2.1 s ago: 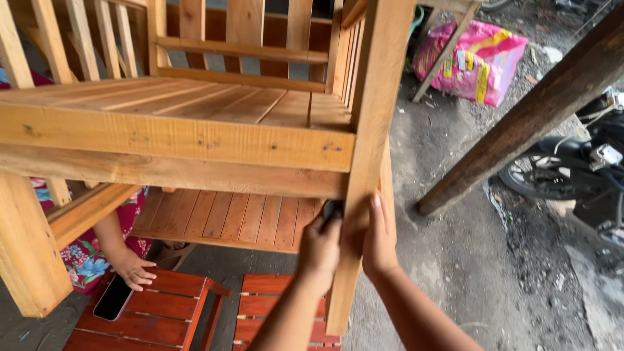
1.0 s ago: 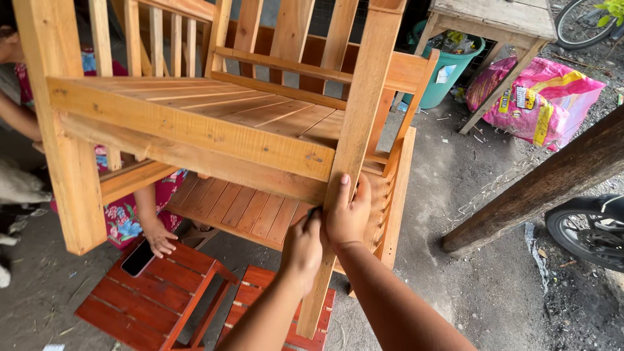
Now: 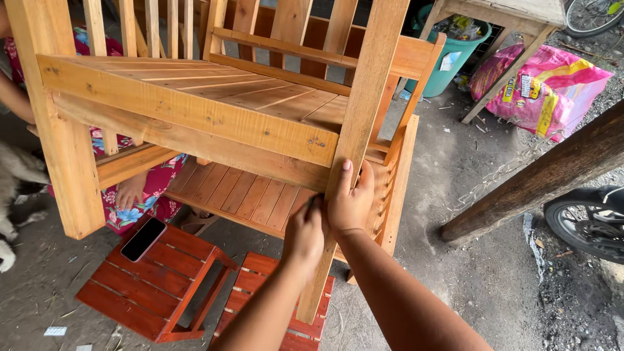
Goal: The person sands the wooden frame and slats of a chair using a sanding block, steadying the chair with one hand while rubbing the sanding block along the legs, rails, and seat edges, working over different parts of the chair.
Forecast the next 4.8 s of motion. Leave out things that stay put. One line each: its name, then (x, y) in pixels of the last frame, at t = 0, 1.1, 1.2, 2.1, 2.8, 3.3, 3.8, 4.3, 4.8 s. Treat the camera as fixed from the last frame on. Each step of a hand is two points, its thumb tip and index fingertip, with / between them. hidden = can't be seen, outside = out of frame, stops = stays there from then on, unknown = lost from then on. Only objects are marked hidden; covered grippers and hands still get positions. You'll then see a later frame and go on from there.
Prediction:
dark sanding block: (316, 203) (319, 200) (314, 222) (338, 251) (347, 230) (342, 227) (330, 227) (327, 232) (345, 237)
left hand: (319, 199)/(330, 201) (318, 204)/(331, 203) (315, 219)/(326, 213) (336, 251)/(348, 239) (348, 228)/(355, 229) (343, 222)/(353, 218) (345, 226)/(350, 224) (344, 230)/(346, 227) (348, 234)/(353, 241)
right hand: (348, 162)/(351, 160) (351, 187)/(364, 164) (344, 211)/(359, 189) (369, 290)/(356, 298) (374, 307)/(360, 319) (374, 309)/(361, 318) (372, 310)/(362, 325) (365, 306)/(359, 312) (370, 314)/(358, 325)

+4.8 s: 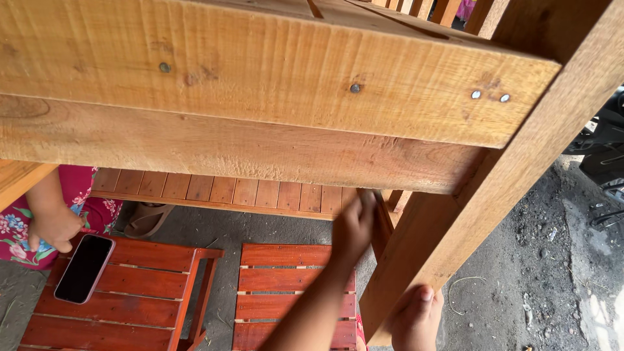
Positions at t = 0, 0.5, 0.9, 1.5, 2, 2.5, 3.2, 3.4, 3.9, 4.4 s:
dark sanding block: (366, 200) (379, 224) (365, 236) (348, 185) (344, 206) (366, 223) (366, 230) (348, 205) hidden hidden
left hand: (371, 197)/(374, 201) (376, 233)/(389, 216) (366, 245)/(377, 229) (355, 177)/(373, 189) (347, 166)/(363, 176) (362, 236)/(373, 229) (368, 230)/(378, 221) (356, 195)/(367, 199) (365, 176)/(357, 169) (367, 189)/(375, 181)
right hand: (430, 291)/(402, 296) (421, 289)/(407, 267) (414, 277)/(404, 247) (414, 289)/(400, 264) (408, 306)/(401, 268) (409, 305)/(403, 266) (408, 304)/(400, 273) (410, 298)/(398, 271) (412, 286)/(402, 271) (426, 283)/(416, 257)

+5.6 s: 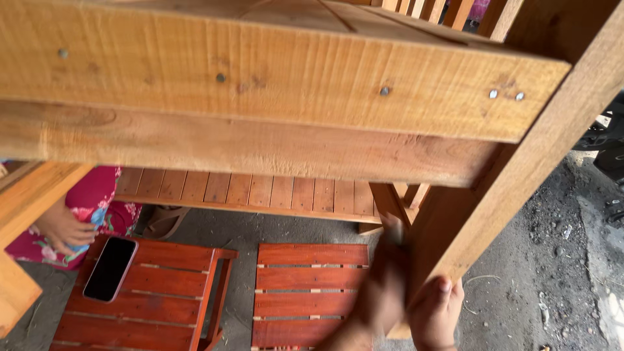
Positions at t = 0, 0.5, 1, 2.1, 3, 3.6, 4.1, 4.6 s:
dark sanding block: (392, 232) hidden hidden (340, 210) (397, 296) (357, 311) (448, 283) (393, 217)
left hand: (378, 225)/(381, 203) (362, 146)/(368, 152) (374, 198)/(380, 199) (359, 223)/(356, 205) (395, 297)/(415, 268) (380, 333)/(398, 304) (471, 279)/(451, 253) (376, 222)/(348, 187)
right hand: (447, 283)/(429, 267) (440, 303)/(429, 264) (424, 303)/(423, 266) (386, 280)/(373, 254) (397, 284)/(363, 276) (413, 287)/(376, 274) (439, 285)/(415, 268) (387, 244)/(398, 201)

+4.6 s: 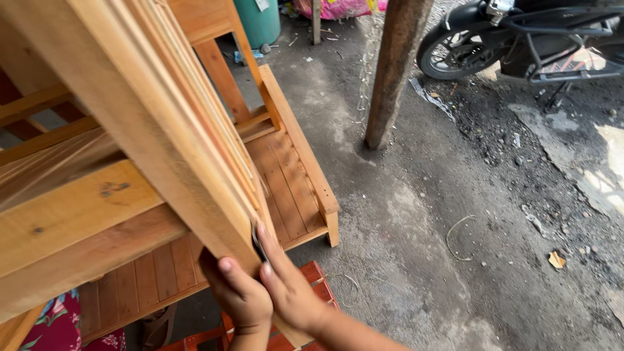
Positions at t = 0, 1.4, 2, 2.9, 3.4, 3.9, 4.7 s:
dark sanding block: (258, 244) (290, 195) (256, 238) (96, 272) (79, 272) (194, 216) (201, 213)
left hand: (226, 262)/(214, 240) (259, 238)/(254, 221) (246, 222)/(270, 226) (133, 289)/(148, 258) (85, 298)/(115, 274) (203, 247)/(218, 220) (210, 244)/(229, 212)
right hand: (261, 268)/(258, 229) (289, 216)/(287, 199) (258, 226)/(254, 224) (261, 215)/(303, 177) (260, 226)/(307, 183) (267, 224)/(294, 178) (250, 222)/(292, 198)

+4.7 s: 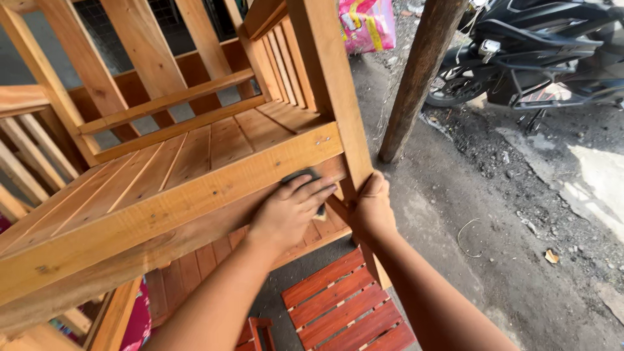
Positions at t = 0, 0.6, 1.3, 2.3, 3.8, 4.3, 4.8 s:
dark sanding block: (303, 189) (180, 252) (244, 221) (255, 216) (310, 190) (159, 259) (260, 211)
left hand: (310, 214)/(325, 189) (211, 265)/(211, 238) (267, 220)/(276, 199) (277, 223)/(290, 198) (341, 198)/(347, 173) (197, 278)/(209, 247) (295, 224)/(302, 203)
right hand: (333, 200)/(367, 180) (354, 202)/(371, 177) stops

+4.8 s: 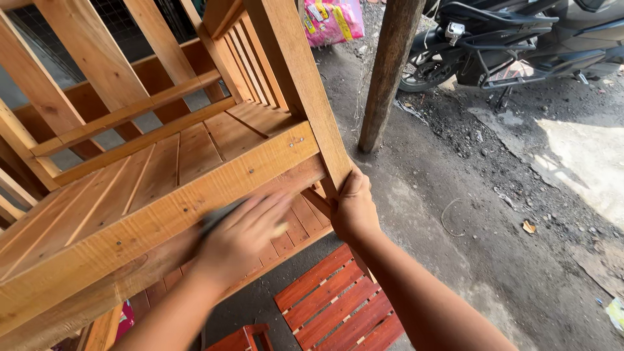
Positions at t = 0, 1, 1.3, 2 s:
dark sanding block: (239, 219) (144, 280) (239, 220) (146, 274)
left hand: (277, 229)/(282, 206) (189, 293)/(199, 258) (279, 229)/(282, 206) (192, 282)/(202, 250)

